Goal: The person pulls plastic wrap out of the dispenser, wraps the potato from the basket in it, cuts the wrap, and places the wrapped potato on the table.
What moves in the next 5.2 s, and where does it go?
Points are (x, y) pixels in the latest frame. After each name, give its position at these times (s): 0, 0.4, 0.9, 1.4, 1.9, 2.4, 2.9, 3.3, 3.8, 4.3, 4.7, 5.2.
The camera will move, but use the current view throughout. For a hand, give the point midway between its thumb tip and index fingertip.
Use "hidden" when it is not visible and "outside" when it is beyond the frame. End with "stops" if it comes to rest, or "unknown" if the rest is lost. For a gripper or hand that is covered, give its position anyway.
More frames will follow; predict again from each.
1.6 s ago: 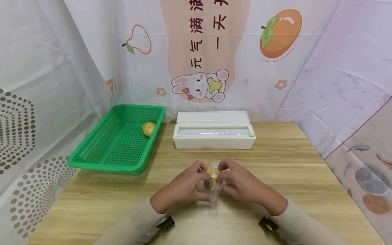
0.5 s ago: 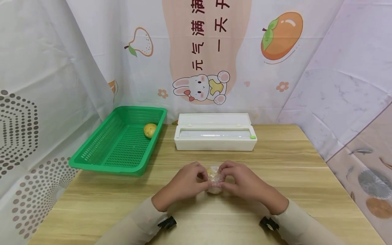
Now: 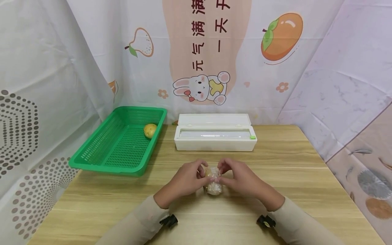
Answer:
yellow potato in plastic wrap: (213, 181) (213, 183) (213, 184) (213, 184) (214, 184) (213, 182) (214, 181) (213, 175) (213, 171) (215, 170) (215, 177) (215, 180)
left hand: (210, 174) (211, 177) (212, 178) (213, 179) (211, 186) (210, 182) (211, 179) (209, 171) (207, 167) (211, 167) (211, 172) (210, 175)
right hand: (215, 176) (213, 176) (212, 177) (215, 175) (213, 176) (211, 179) (213, 181) (215, 177) (215, 171) (217, 165) (217, 171) (217, 176)

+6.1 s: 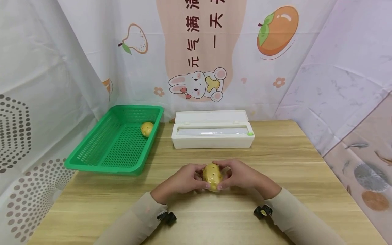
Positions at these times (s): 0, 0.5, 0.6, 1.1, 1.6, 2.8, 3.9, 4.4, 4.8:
yellow potato in plastic wrap: (213, 177) (215, 174) (217, 172) (234, 160) (257, 158) (288, 157) stops
left hand: (212, 181) (214, 180) (215, 176) (230, 163) (252, 161) (278, 156) (271, 153) (245, 152) (212, 141)
right hand: (213, 176) (217, 175) (219, 173) (237, 163) (261, 159) (294, 159) (299, 151) (286, 143) (267, 142)

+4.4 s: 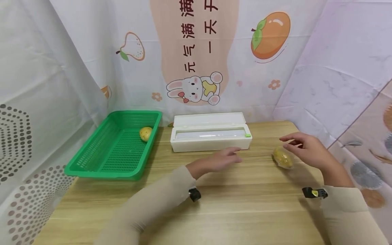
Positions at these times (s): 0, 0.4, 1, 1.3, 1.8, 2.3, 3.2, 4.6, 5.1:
left hand: (242, 153) (210, 144) (181, 138) (177, 139) (178, 137) (179, 135) (181, 129) (178, 127) (176, 124)
right hand: (283, 144) (264, 143) (244, 135) (239, 137) (237, 136) (238, 137) (237, 127) (239, 125) (241, 121)

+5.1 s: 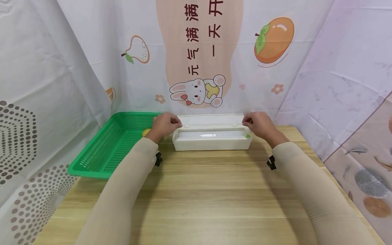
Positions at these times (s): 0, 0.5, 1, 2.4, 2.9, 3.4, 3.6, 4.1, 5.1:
clear plastic wrap sheet: (212, 130) (212, 126) (212, 124) (213, 116) (213, 112) (213, 110) (213, 109) (213, 107) (216, 115)
left hand: (179, 126) (177, 121) (175, 116) (170, 99) (168, 93) (164, 86) (163, 83) (159, 82) (151, 98)
right hand: (244, 124) (247, 119) (249, 115) (256, 98) (259, 90) (260, 82) (262, 79) (268, 79) (286, 97)

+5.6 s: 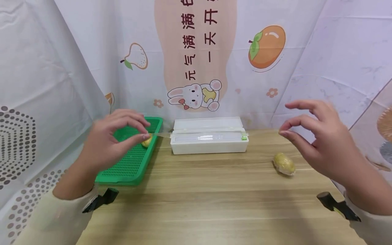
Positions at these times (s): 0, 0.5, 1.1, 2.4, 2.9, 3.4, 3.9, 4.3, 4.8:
clear plastic wrap sheet: (213, 135) (213, 160) (213, 186) stops
left hand: (143, 138) (145, 183) (157, 225) (169, 225) (172, 220) (173, 214) (154, 143) (143, 123) (140, 123)
right hand: (285, 134) (286, 182) (270, 228) (253, 215) (250, 194) (245, 195) stops

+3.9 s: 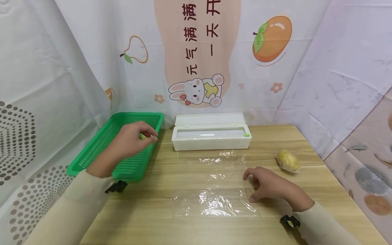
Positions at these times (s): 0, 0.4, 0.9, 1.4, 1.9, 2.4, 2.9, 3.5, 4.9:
yellow potato: (146, 137) (146, 137) (146, 137) (146, 137) (150, 135) (149, 135) (145, 125) (141, 108) (184, 138)
left hand: (155, 140) (144, 119) (141, 119) (144, 128) (147, 132) (146, 133) (142, 121) (136, 103) (177, 140)

